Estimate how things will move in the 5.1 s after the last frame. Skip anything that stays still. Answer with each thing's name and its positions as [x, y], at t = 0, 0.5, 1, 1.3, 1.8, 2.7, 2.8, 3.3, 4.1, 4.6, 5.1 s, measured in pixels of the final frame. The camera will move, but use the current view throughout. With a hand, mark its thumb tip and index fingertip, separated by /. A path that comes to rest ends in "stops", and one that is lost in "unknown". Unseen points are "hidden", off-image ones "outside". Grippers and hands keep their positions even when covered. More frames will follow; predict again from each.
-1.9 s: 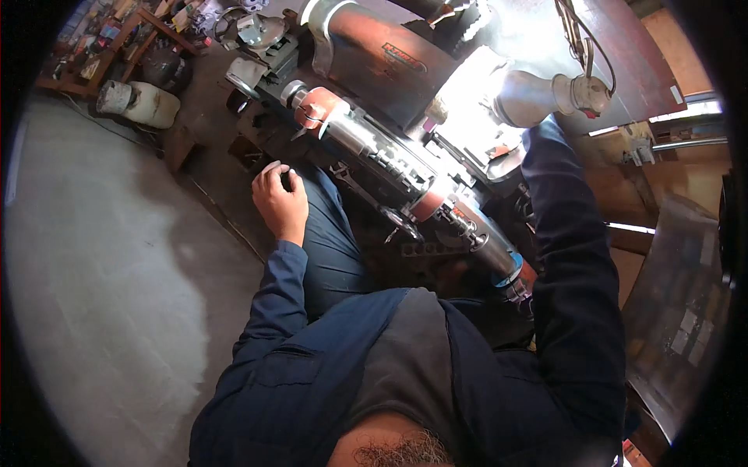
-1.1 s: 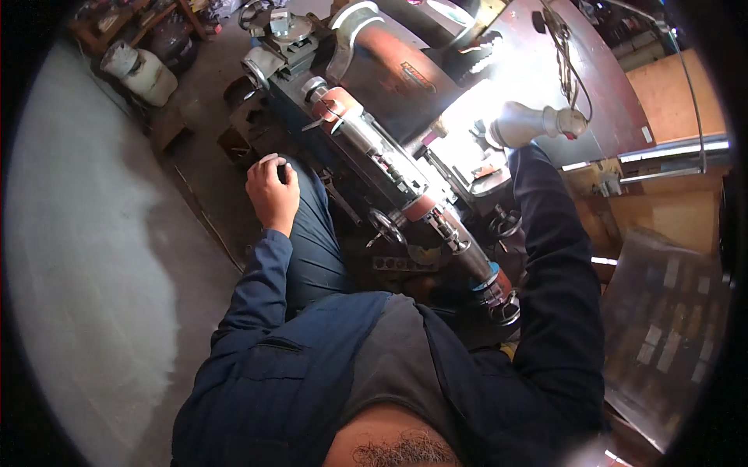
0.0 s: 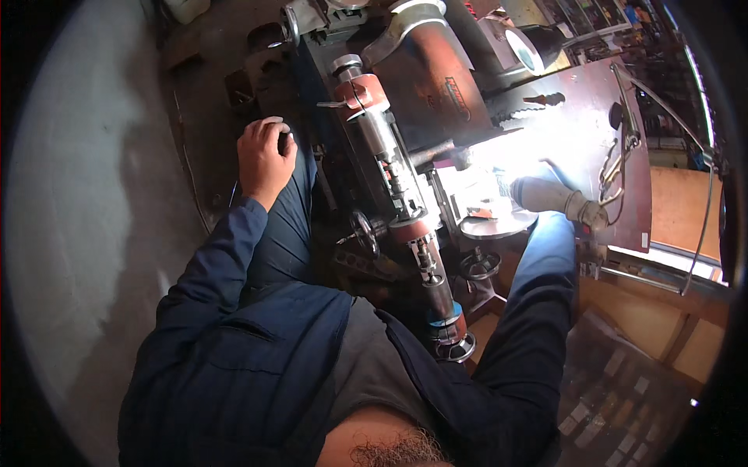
silver offset ring wrench: hidden hidden hidden hidden hidden [527, 406] [491, 414] [380, 419] hidden hidden hidden
small dark metal part: [284, 140] [289, 141] [288, 141] [287, 140] [282, 140] [290, 143] [301, 148] [430, 208] [362, 48] hidden hidden
left hand: [290, 137]/[286, 129] [294, 136]/[291, 128] [293, 135]/[289, 128] [293, 135]/[289, 128] [288, 134]/[283, 127] [305, 137]/[303, 128] [322, 144]/[321, 135] [443, 211]/[449, 207] [390, 50]/[390, 40] [479, 57]/[474, 51] [463, 43]/[457, 33]

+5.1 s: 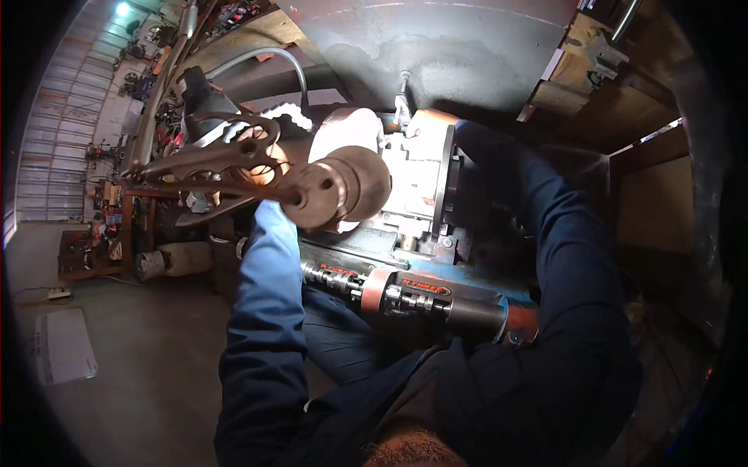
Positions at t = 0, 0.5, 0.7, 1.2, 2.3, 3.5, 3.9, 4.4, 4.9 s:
small dark metal part: hidden hidden hidden hidden hidden [406, 137] [586, 167] hidden hidden
left hand: [260, 127]/[251, 128] [258, 129]/[253, 131] [262, 128]/[256, 130] [263, 128]/[256, 131] [259, 132]/[254, 134] [258, 132]/[253, 133] [254, 132]/[248, 132] [251, 101]/[249, 103] [246, 109]/[243, 115]
right hand: [414, 145]/[418, 141] [395, 146]/[396, 139] [394, 145]/[393, 136] [390, 141]/[391, 134] [399, 123]/[394, 112] [413, 144]/[416, 132] [578, 173]/[587, 159] [564, 387]/[563, 390] [598, 367]/[596, 369]

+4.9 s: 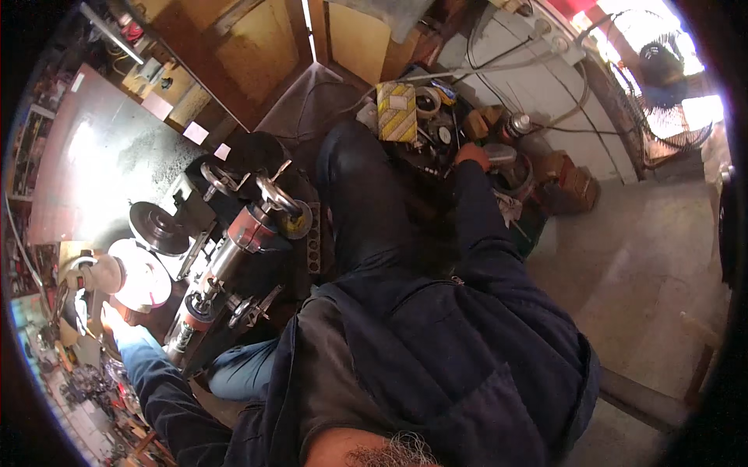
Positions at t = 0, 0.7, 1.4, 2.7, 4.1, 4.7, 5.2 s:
slim silver pen-like tool: hidden [493, 111] hidden hidden [506, 176] hidden hidden
left hand: [104, 311]/[108, 316] [107, 300]/[110, 304] [105, 295]/[110, 299] [104, 297]/[109, 300] [151, 370]/[152, 372] [162, 362]/[153, 357] [150, 346]/[149, 345]
right hand: [464, 152]/[468, 155] [488, 118]/[484, 122] [168, 275]/[170, 279] [161, 266]/[162, 246] [498, 185]/[507, 185] [490, 158]/[498, 160] [316, 126]/[320, 109]

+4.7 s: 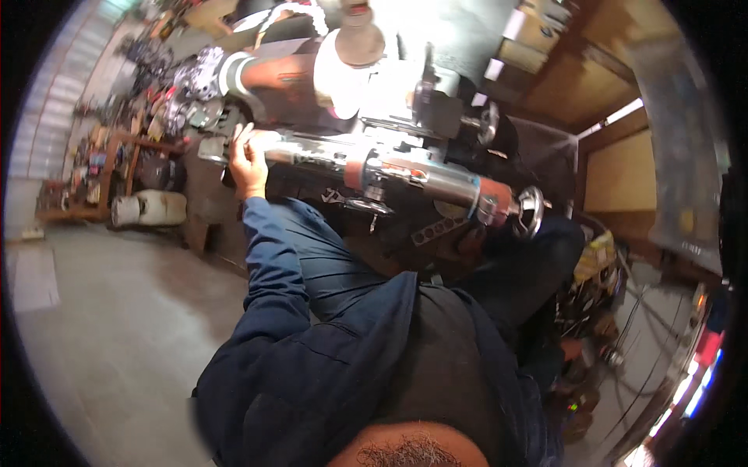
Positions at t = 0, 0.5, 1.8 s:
steel and red camshaft holding fixture: [356, 169] [362, 160] [366, 135]
left hand: [252, 141]/[251, 128] [263, 121]/[262, 118] [268, 105]/[267, 107]
right hand: [575, 341]/[575, 347] [581, 213]/[589, 204] [569, 143]/[562, 141]

